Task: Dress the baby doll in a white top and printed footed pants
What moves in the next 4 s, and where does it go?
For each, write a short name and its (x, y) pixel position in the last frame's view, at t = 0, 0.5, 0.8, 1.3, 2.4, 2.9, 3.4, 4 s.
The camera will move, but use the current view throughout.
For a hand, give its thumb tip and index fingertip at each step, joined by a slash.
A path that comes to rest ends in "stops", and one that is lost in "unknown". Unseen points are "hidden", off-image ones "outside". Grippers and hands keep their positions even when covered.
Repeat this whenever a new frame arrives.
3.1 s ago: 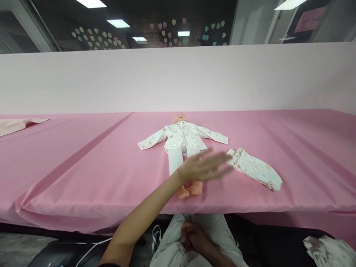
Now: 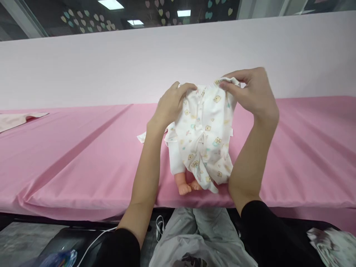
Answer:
printed baby pants: (207, 133) (208, 139) (200, 138) (205, 130) (195, 126) (203, 119) (200, 116) (189, 119)
left hand: (188, 93)/(196, 93) (198, 112)/(190, 113) (197, 88)/(197, 96) (203, 109)/(192, 114) (189, 109)/(184, 106) (195, 101)/(193, 101) (187, 96)/(188, 93) (188, 87)/(184, 86)
right hand: (223, 87)/(218, 89) (230, 94)/(220, 98) (203, 92)/(201, 85) (201, 87)/(198, 77) (191, 91)/(188, 78) (200, 84)/(199, 74) (198, 90)/(198, 76) (182, 99)/(185, 89)

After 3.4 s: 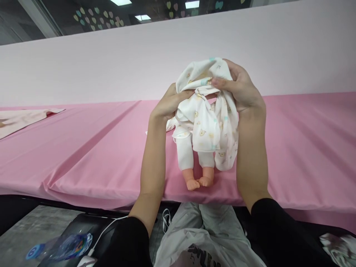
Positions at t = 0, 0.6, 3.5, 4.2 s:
printed baby pants: (210, 111) (199, 114) (247, 97) (250, 98)
white baby top: (177, 129) (177, 129) (195, 125) hidden
left hand: (197, 90)/(198, 88) (198, 81)/(194, 80) (192, 118)/(189, 110) unknown
right hand: (209, 83)/(210, 68) (193, 92)/(196, 82) (265, 70)/(261, 69) (260, 72)/(256, 69)

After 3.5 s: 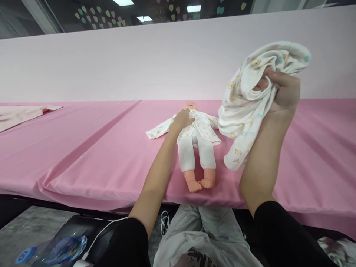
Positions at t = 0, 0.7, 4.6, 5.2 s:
printed baby pants: (250, 100) (255, 101) (191, 140) (186, 153)
baby doll: (194, 142) (194, 142) (211, 177) (191, 128)
white baby top: (196, 126) hidden (215, 128) (215, 128)
right hand: (269, 74)/(265, 72) (264, 76)/(261, 73) (189, 113)/(185, 106) (179, 133)/(192, 110)

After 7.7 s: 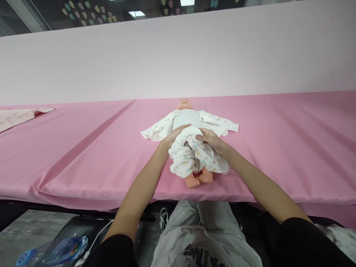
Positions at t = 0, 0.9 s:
left hand: (193, 124)/(196, 130) (197, 147)/(202, 138)
right hand: (194, 138)/(192, 132) (197, 144)/(197, 141)

